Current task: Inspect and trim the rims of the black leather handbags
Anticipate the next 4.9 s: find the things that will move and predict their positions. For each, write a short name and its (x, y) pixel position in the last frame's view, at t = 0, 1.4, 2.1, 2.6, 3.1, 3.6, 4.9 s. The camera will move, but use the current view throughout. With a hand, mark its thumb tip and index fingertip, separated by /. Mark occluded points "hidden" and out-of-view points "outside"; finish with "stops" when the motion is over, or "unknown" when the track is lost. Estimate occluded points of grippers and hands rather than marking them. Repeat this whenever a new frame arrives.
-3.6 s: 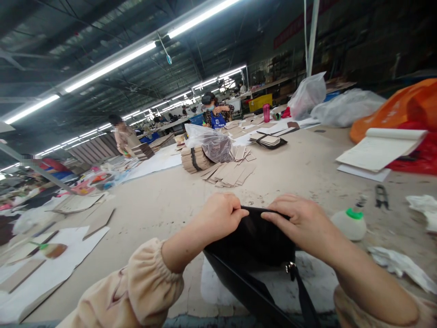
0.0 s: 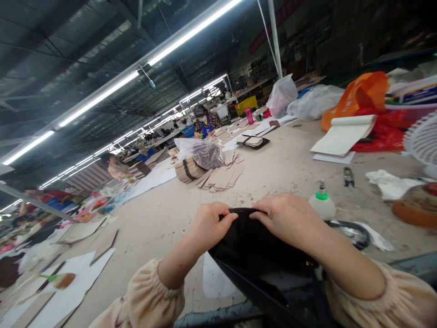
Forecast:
black leather handbag: (265, 269) (265, 267) (267, 265) (267, 264) (270, 270) (267, 268) (260, 318)
left hand: (235, 215)/(232, 223) (233, 218)/(230, 223) (231, 214)/(227, 221) (231, 212)/(226, 220) (231, 214)/(227, 222) (207, 228)/(208, 214) (223, 250)/(214, 236)
right hand: (255, 214)/(258, 215) (245, 213)/(252, 219) (246, 213)/(252, 220) (245, 214)/(251, 222) (244, 216)/(247, 218) (242, 213)/(249, 217) (262, 274)/(292, 284)

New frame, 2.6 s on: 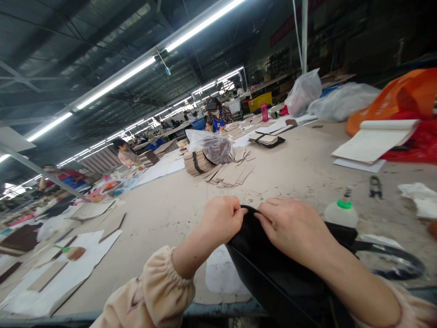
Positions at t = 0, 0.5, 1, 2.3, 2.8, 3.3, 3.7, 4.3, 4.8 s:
black leather handbag: (283, 269) (287, 275) (282, 272) (273, 324) (267, 308) (280, 313) (276, 308) (272, 302) (271, 299)
left hand: (245, 209)/(238, 217) (245, 211)/(240, 219) (222, 223)/(222, 208) (238, 248)/(228, 232) (241, 234)/(247, 226) (239, 226)/(239, 225) (240, 222)/(237, 221) (240, 219)/(237, 217) (236, 227)/(237, 219)
right hand: (262, 213)/(268, 222) (260, 215)/(263, 218) (258, 212)/(265, 217) (280, 278)/(313, 294) unknown

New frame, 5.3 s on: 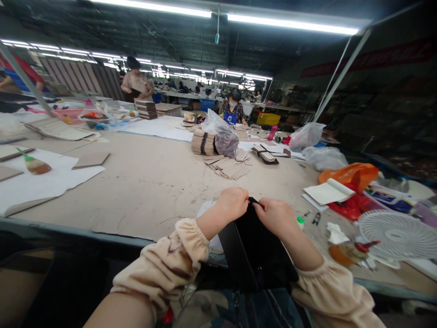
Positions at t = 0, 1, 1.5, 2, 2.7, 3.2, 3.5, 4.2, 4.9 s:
black leather handbag: (254, 249) (255, 248) (252, 248) (245, 244) stops
left hand: (246, 200)/(245, 201) (246, 198)/(246, 200) (236, 212)/(232, 191) (231, 200)/(224, 200) (235, 198)/(225, 198) (235, 197)/(225, 199) (235, 195)/(225, 199) (235, 195)/(226, 199) (236, 195)/(228, 196)
right hand: (255, 204)/(259, 210) (254, 201)/(250, 199) (253, 201)/(252, 201) (256, 198)/(256, 201) stops

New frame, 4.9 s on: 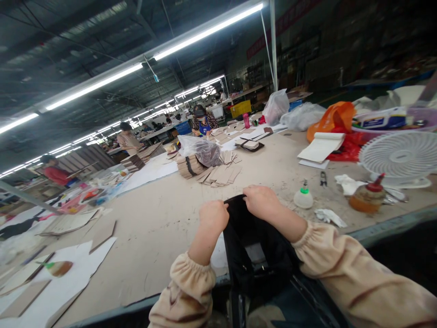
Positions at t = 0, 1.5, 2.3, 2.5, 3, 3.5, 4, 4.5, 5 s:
black leather handbag: (257, 248) (260, 244) (261, 244) (263, 243) (264, 244) (264, 244) (264, 243) (264, 243) (261, 244)
left hand: (226, 205)/(221, 210) (230, 200)/(231, 201) stops
right hand: (245, 198)/(246, 198) (245, 198)/(246, 199) (245, 198)/(246, 199) (245, 198)/(247, 200) (245, 197)/(243, 197) (240, 199)/(246, 198) (240, 197)/(243, 198) (236, 200)/(235, 196) (236, 198)/(236, 198)

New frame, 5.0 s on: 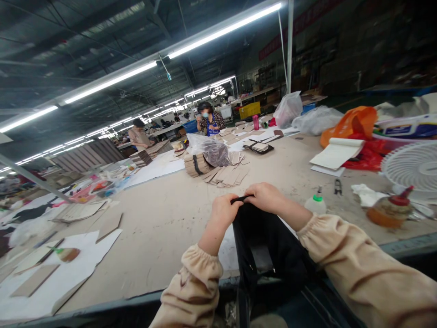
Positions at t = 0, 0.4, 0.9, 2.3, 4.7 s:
left hand: (241, 203)/(240, 200) (241, 199)/(241, 199) (238, 205)/(235, 196) (234, 200)/(233, 204) (236, 204)/(232, 206)
right hand: (246, 200)/(245, 200) (245, 199)/(246, 200) (244, 200)/(245, 202) (241, 200)/(245, 201) (259, 205)/(269, 206)

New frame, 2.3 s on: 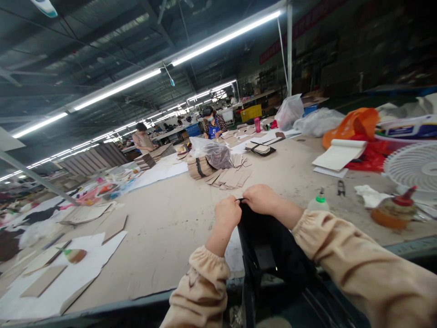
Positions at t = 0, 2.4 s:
right hand: (244, 201)/(248, 203) (262, 206)/(272, 207)

